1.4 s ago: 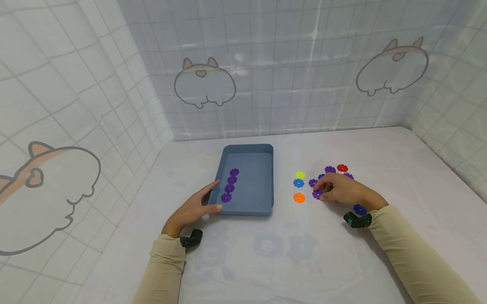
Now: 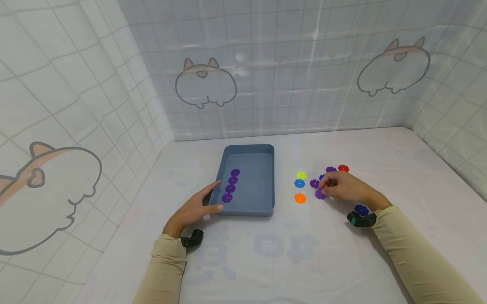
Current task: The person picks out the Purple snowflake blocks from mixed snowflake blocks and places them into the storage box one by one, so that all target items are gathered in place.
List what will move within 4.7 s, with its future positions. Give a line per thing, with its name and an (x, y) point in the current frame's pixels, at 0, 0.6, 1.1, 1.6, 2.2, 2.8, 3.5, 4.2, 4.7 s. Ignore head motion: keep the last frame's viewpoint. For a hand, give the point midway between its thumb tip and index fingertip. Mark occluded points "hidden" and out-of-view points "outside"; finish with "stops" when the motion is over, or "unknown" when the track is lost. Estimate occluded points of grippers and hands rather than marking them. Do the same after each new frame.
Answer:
purple snowflake block: (320, 193) (321, 189) (321, 185) (320, 183) (317, 182) (311, 180) (298, 174) (286, 171) (280, 170)
right hand: (316, 192) (316, 186) (318, 183) (318, 182) (314, 179) (306, 177) (292, 172) (281, 170) (274, 169)

